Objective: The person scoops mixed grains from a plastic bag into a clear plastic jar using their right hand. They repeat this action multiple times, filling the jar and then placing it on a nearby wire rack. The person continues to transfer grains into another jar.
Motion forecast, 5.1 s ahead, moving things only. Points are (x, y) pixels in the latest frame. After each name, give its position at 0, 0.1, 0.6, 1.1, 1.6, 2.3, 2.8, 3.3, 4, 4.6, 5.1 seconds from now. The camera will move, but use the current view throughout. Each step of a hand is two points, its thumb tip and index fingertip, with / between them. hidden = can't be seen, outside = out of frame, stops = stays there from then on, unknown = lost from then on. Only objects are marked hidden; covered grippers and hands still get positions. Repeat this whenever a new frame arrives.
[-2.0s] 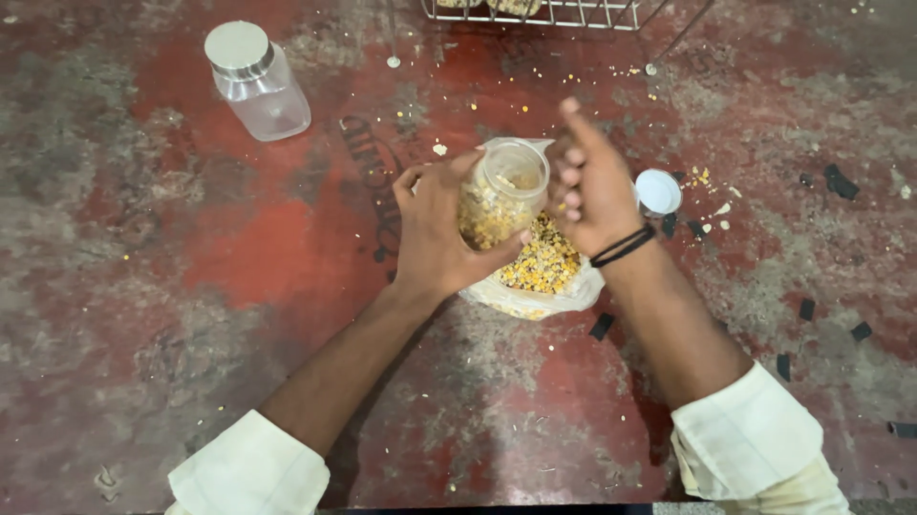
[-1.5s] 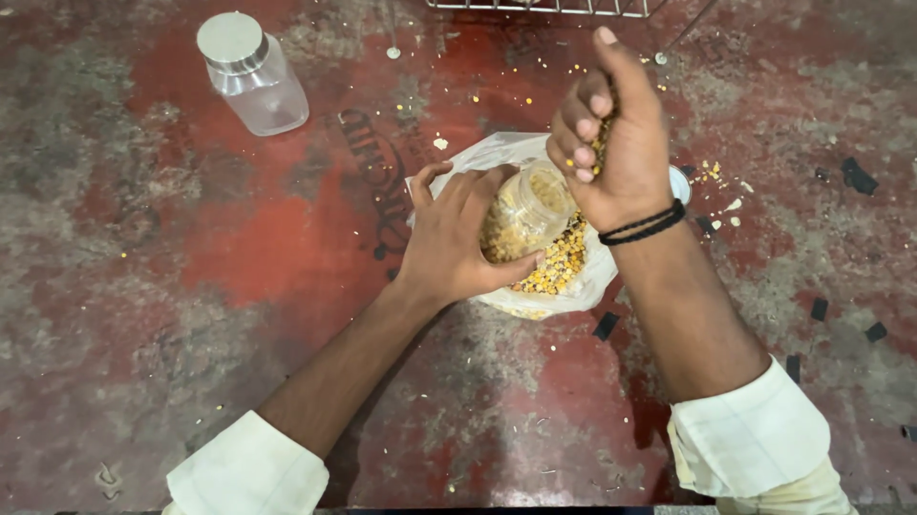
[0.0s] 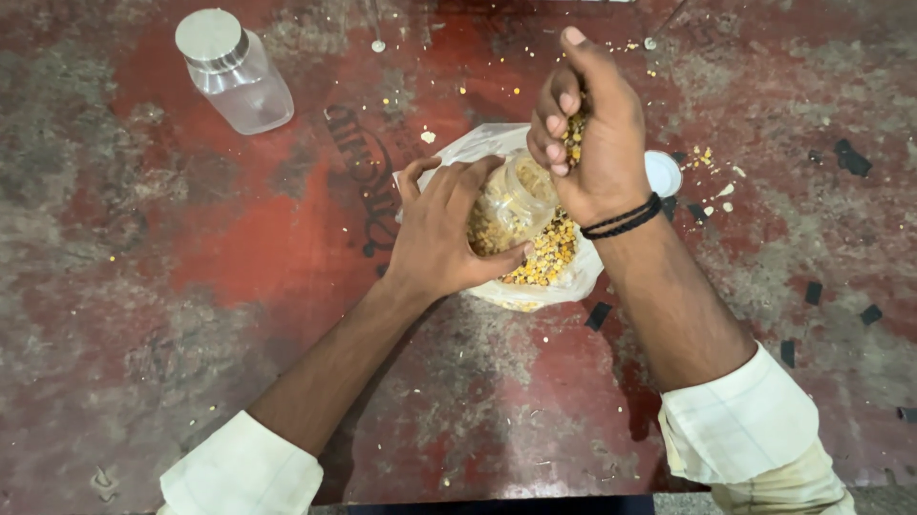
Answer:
open clear plastic jar of grains: (512, 205) (512, 206) (513, 209) (511, 206) (513, 209) (473, 167) (459, 161) (462, 166) (479, 174) (501, 199) (498, 195)
left hand: (525, 254)/(495, 162) (525, 251)/(495, 162) (525, 252)/(493, 161) (524, 255)/(493, 164) (523, 251)/(498, 166) (497, 206)/(437, 134) (488, 198)/(418, 127) (492, 202)/(423, 131) (500, 216)/(437, 136) (520, 242)/(476, 151) (519, 239)/(473, 154)
right hand: (578, 40)/(582, 110) (578, 38)/(579, 107) (577, 41)/(576, 110) (569, 53)/(576, 116) (581, 58)/(601, 121) (521, 209)/(525, 179) (494, 228)/(507, 210) (501, 222)/(520, 219) (532, 144)/(555, 186) (538, 158)/(539, 187) (533, 160)/(543, 200)

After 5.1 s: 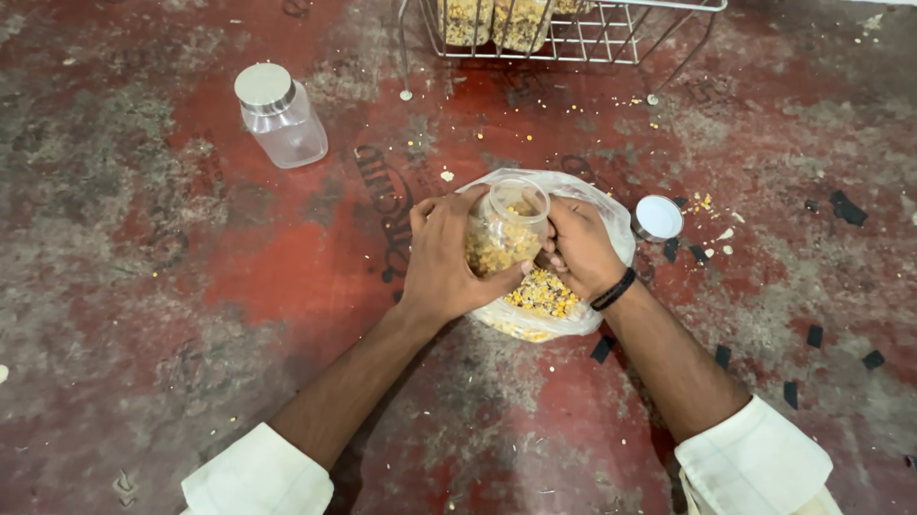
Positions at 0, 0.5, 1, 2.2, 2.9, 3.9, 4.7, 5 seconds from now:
open clear plastic jar of grains: (506, 229) (503, 230) (508, 229) (511, 239) (511, 239) (510, 241) (499, 223) (453, 191)
left hand: (525, 270)/(483, 191) (524, 270)/(484, 189) (523, 271)/(489, 189) (520, 282)/(495, 200) (524, 279)/(496, 198) (524, 282)/(496, 200) (512, 272)/(473, 189) (483, 224)/(409, 163)
right hand: (540, 196)/(549, 234) (543, 190)/(541, 225) (551, 178)/(563, 218) (561, 96)/(572, 151) (554, 102)/(562, 157) (552, 104)/(564, 161) (636, 82)/(622, 151) (515, 228)/(515, 211)

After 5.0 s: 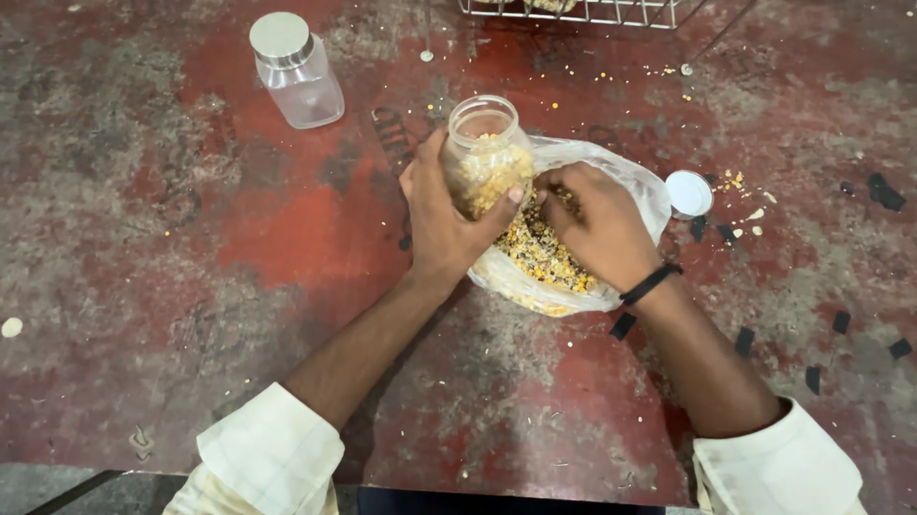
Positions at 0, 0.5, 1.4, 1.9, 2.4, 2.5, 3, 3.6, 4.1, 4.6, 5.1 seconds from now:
open clear plastic jar of grains: (487, 160) (473, 156) (459, 153) (506, 173) (540, 207) (548, 209) (554, 211) (553, 215) (498, 162) (493, 157) (486, 156)
left hand: (516, 195)/(442, 129) (506, 193)/(424, 130) (495, 182)/(419, 126) (532, 215)/(472, 132) (548, 252)/(522, 164) (552, 258)/(531, 170) (558, 260)/(538, 173) (559, 260)/(545, 175) (527, 200)/(461, 128) (521, 195)/(458, 126) (517, 192)/(448, 126)
right hand: (549, 202)/(549, 183) (493, 274)/(490, 249) (591, 148)/(602, 195) (606, 143)/(612, 198) (661, 84)/(665, 155) (693, 46)/(691, 123) (627, 61)/(636, 123) (610, 99)/(628, 146) (556, 203)/(562, 199) (569, 273)/(543, 235) (513, 253)/(519, 228)

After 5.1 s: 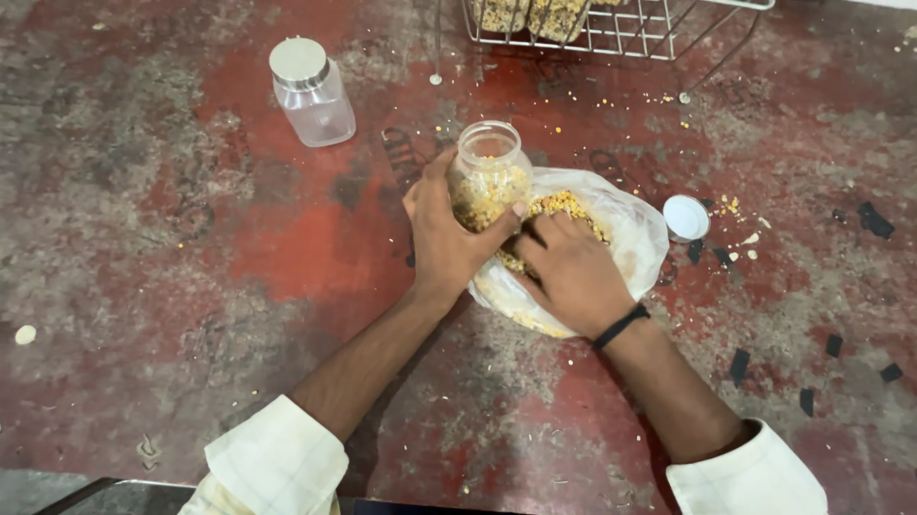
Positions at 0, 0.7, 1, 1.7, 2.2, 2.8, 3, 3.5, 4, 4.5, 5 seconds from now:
open clear plastic jar of grains: (490, 177) (476, 167) (492, 181) (548, 224) (557, 239) (558, 241) (556, 238) (556, 238) (515, 193) (492, 183) (488, 179)
left hand: (519, 212)/(453, 148) (506, 198)/(430, 147) (521, 215)/(456, 153) (559, 266)/(531, 183) (562, 284)/(549, 198) (566, 280)/(546, 196) (563, 280)/(544, 196) (560, 283)/(546, 197) (535, 231)/(480, 159) (519, 214)/(458, 145) (516, 211)/(453, 146)
right hand: (515, 273)/(521, 247) (541, 210)/(553, 241) (581, 173)/(583, 212) (641, 139)/(651, 193) (643, 89)/(651, 150) (622, 106)/(621, 167) (615, 113)/(621, 170) (640, 108)/(655, 170) (580, 232)/(569, 206) (557, 239)/(537, 213) (540, 254)/(534, 236)

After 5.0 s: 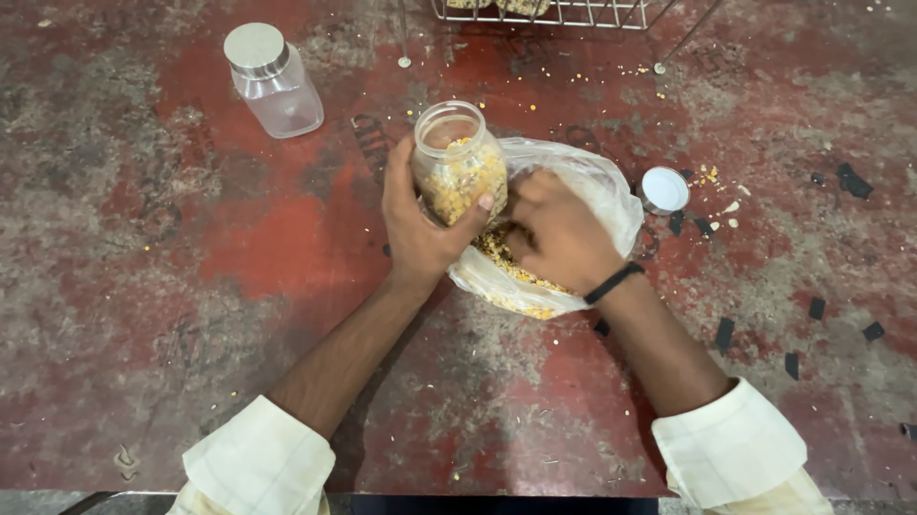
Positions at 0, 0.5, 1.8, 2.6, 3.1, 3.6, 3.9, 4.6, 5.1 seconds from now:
open clear plastic jar of grains: (458, 163) (458, 166) (461, 167) (471, 163) (477, 169) (466, 167) (515, 196) (530, 214) (515, 195)
left hand: (489, 195)/(421, 130) (490, 197)/(425, 129) (492, 201)/(430, 132) (502, 201)/(438, 129) (506, 209)/(437, 138) (498, 205)/(425, 137) (530, 243)/(497, 157) (536, 257)/(514, 172) (530, 237)/(498, 156)
right hand: (516, 238)/(510, 220) (507, 268)/(500, 250) (541, 241)/(536, 214) (491, 250)/(499, 229) (499, 238)/(514, 231) (550, 146)/(556, 183) (600, 100)/(615, 136) (601, 59)/(598, 108) (627, 71)/(638, 123)

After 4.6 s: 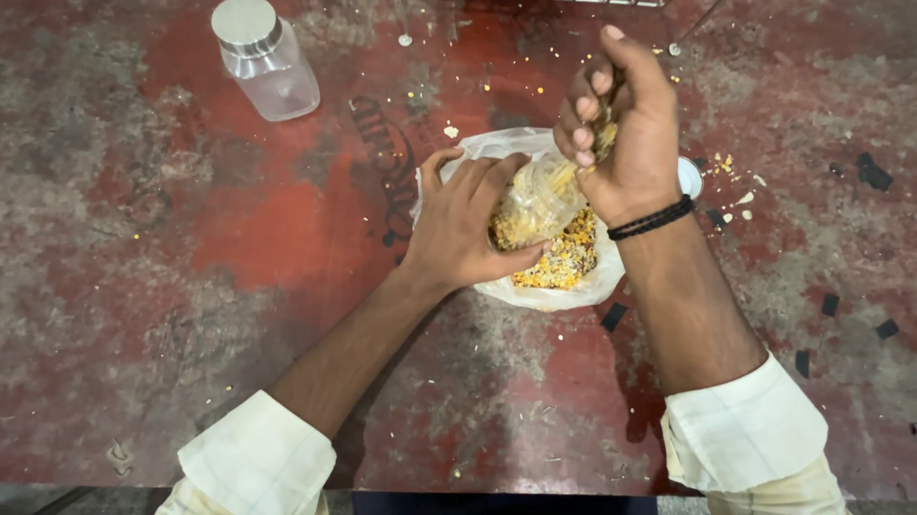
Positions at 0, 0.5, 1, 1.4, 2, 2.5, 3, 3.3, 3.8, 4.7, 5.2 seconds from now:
open clear plastic jar of grains: (537, 203) (521, 184) (448, 132) (423, 133) (440, 157) stops
white plastic bag of mixed grains: (539, 226) (539, 226) (539, 226) (539, 226) (576, 240) (590, 269) (565, 250) (571, 260) (571, 245) (607, 252) (586, 278)
left hand: (542, 248)/(521, 159) (536, 227)/(504, 142) (473, 170)/(411, 95) (450, 148)/(353, 77) (511, 206)/(534, 131) (505, 267)/(544, 211) (501, 266)/(476, 173) (500, 252)/(518, 171) (530, 234)/(543, 164) (561, 211)/(611, 144) (569, 328)/(617, 288)
right hand: (616, 39)/(612, 92) (643, 52)/(653, 108) (558, 240)/(534, 228) (580, 249)/(564, 220) (628, 205)/(625, 178) (619, 218)/(597, 189) (653, 179)/(649, 152) (627, 216)/(608, 170) (654, 227)/(654, 210) (692, 192)/(697, 168) (610, 186)/(603, 158)

